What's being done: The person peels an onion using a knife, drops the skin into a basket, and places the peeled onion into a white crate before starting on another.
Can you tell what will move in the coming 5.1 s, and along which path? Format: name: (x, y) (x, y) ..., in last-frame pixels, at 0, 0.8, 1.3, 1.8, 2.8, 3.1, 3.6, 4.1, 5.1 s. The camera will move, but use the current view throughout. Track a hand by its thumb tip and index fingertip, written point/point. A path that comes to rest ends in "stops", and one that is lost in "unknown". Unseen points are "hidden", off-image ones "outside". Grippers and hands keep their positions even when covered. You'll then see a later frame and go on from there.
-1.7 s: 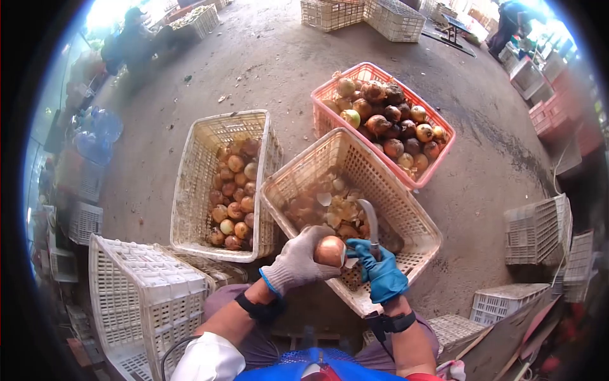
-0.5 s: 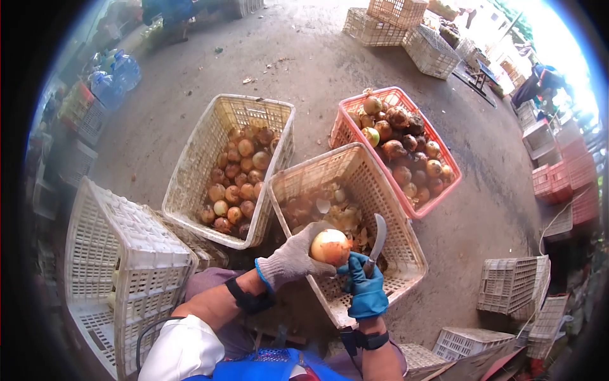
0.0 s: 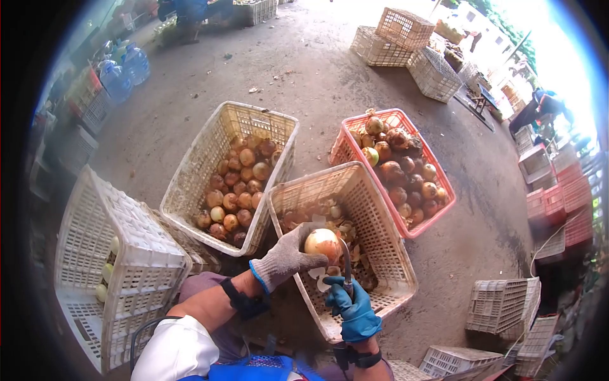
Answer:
onion: (323, 246) (311, 224) (322, 237) (323, 239) (322, 244) stops
curved knife: (347, 268) (330, 271) (343, 267) (342, 267) (345, 271) stops
left hand: (330, 262)/(324, 231) (310, 230)/(312, 211) (320, 251)/(324, 220) (323, 250)/(326, 225) (328, 260)/(323, 227) (330, 264)/(327, 228) (329, 264)/(327, 228) (331, 263)/(328, 232) (338, 269)/(318, 230)
right hand: (334, 286)/(330, 280) (323, 290)/(324, 285) (342, 278)/(340, 274) (341, 279)/(341, 272) (339, 282)/(337, 274) (337, 283)/(337, 274) (347, 278)/(344, 269) (351, 278)/(350, 266) (333, 284)/(330, 281)

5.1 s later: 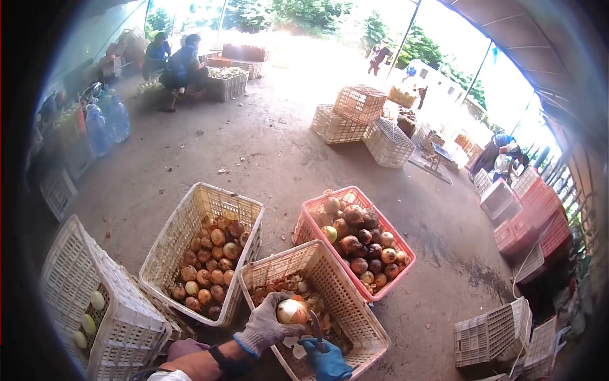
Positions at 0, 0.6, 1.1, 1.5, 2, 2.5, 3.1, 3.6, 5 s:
onion: (292, 312) (297, 320) (301, 327) (286, 307) (291, 310) (301, 327) (304, 328) (307, 325) (287, 317)
curved knife: (318, 332) (335, 321) (333, 319) (308, 329) (327, 324) (332, 333) (335, 333) (347, 316) (309, 337)
left hand: (306, 329)/(286, 299) (305, 335)/(299, 306) (299, 339)/(304, 313) (281, 307)/(289, 295) (288, 311)/(292, 297) (304, 342)/(300, 312) (306, 342)/(302, 314) (304, 343)/(309, 310) (294, 329)/(286, 290)
right hand: (305, 346)/(302, 343) (313, 332)/(321, 320) (326, 330)/(327, 323) (314, 334)/(315, 323) (314, 335)/(312, 330) (319, 334)/(322, 333) (328, 335)/(329, 331) (327, 329)/(327, 327) (320, 342)/(314, 326)

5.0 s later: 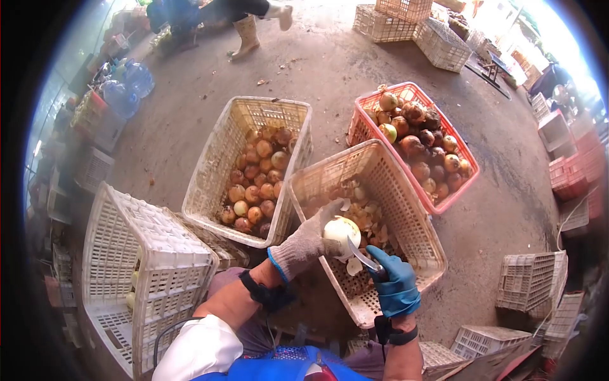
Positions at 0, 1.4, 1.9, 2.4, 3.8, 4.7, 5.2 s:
onion: (341, 236) (351, 264) (346, 254) (350, 266) (349, 253) (341, 226) (344, 230)
curved knife: (365, 260) (387, 261) (374, 257) (381, 258) (382, 247) (383, 251) (394, 234)
left hand: (348, 254)/(339, 201) (355, 282)/(358, 224) (353, 271)/(350, 214) (353, 284)/(356, 230) (353, 272)/(352, 210) (329, 225)/(343, 205) (355, 248)/(357, 215)
right hand: (377, 267)/(372, 248) (378, 267)/(381, 254) (366, 263)/(375, 242) (379, 264)/(383, 252) (360, 265)/(367, 242) (373, 256)/(379, 241) (369, 251)/(371, 243)

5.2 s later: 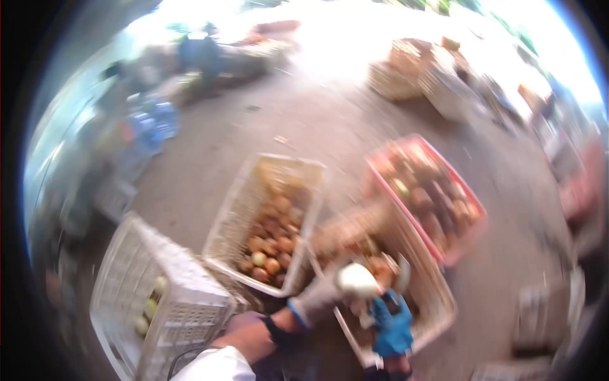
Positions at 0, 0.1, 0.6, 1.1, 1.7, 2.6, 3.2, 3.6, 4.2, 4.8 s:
onion: (356, 281) (366, 287) (367, 291) (351, 275) (351, 275) (354, 285) (354, 286) (358, 299) (354, 291) (353, 292)
curved knife: (401, 284) (398, 296) (406, 306) (380, 297) (394, 289) (378, 302) (377, 303) (396, 297) (375, 308) (373, 307)
left hand: (365, 296)/(368, 268) (372, 303)/(368, 261) (371, 301)/(365, 267) (341, 269)/(357, 258) (347, 273)/(351, 255) (352, 284)/(355, 262) (351, 284)/(356, 262) (365, 317)/(363, 261) (360, 307)/(356, 255) (359, 311)/(355, 252)
right hand: (377, 299)/(380, 292) (380, 293)/(381, 290) (394, 292)/(396, 289) (382, 303)/(387, 288) (373, 302)/(378, 291) (384, 304)/(387, 292) (383, 307)/(385, 298) (374, 311)/(382, 297) (385, 308)/(384, 298) (382, 312)/(381, 299)

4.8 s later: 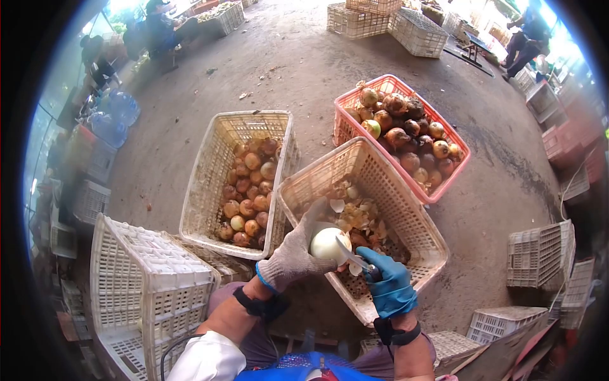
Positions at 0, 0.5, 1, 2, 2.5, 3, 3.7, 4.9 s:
curved knife: (357, 259) (387, 246) (385, 242) (388, 242) (354, 258) (378, 244) (389, 250) (382, 237)
left hand: (341, 267)/(326, 200) (345, 272)/(330, 203) (328, 244)/(332, 204) (335, 250)/(329, 204) (328, 246)/(324, 199) (331, 250)/(319, 201) (338, 261)/(334, 211) (335, 251)/(322, 220)
right hand: (368, 265)/(365, 249) (375, 257)/(376, 249) (370, 254)/(371, 242) (366, 260)/(364, 251) (362, 263)/(361, 248) (360, 259)/(359, 250) (385, 251)/(386, 242) (355, 255)/(354, 242)

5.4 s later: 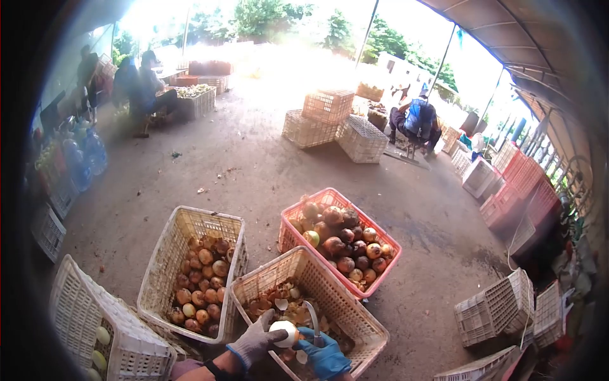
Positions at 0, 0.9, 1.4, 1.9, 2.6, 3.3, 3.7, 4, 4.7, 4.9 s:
onion: (284, 333) (272, 327) (274, 325) (270, 323) (271, 326) (273, 325) (268, 322) stops
curved knife: (316, 327) (338, 331) hidden hidden (319, 326) (332, 325) (325, 325) (320, 331) (321, 322) (317, 332)
left hand: (287, 333)/(277, 314) (276, 322)/(265, 311) (273, 318)/(266, 307) (269, 315)/(262, 306) (270, 319)/(264, 308) (271, 320)/(267, 307) (263, 312)/(269, 309) (262, 309)/(267, 311) (261, 309)/(256, 304) (264, 310)/(265, 304)
right hand: (297, 341)/(296, 331) (330, 329)/(322, 327) (323, 325)/(313, 321) (320, 327)/(309, 321) (328, 333)/(316, 326) (330, 334)/(318, 327) (311, 343)/(311, 328) (323, 337)/(307, 327) (312, 344)/(309, 333) (309, 340)/(305, 332)

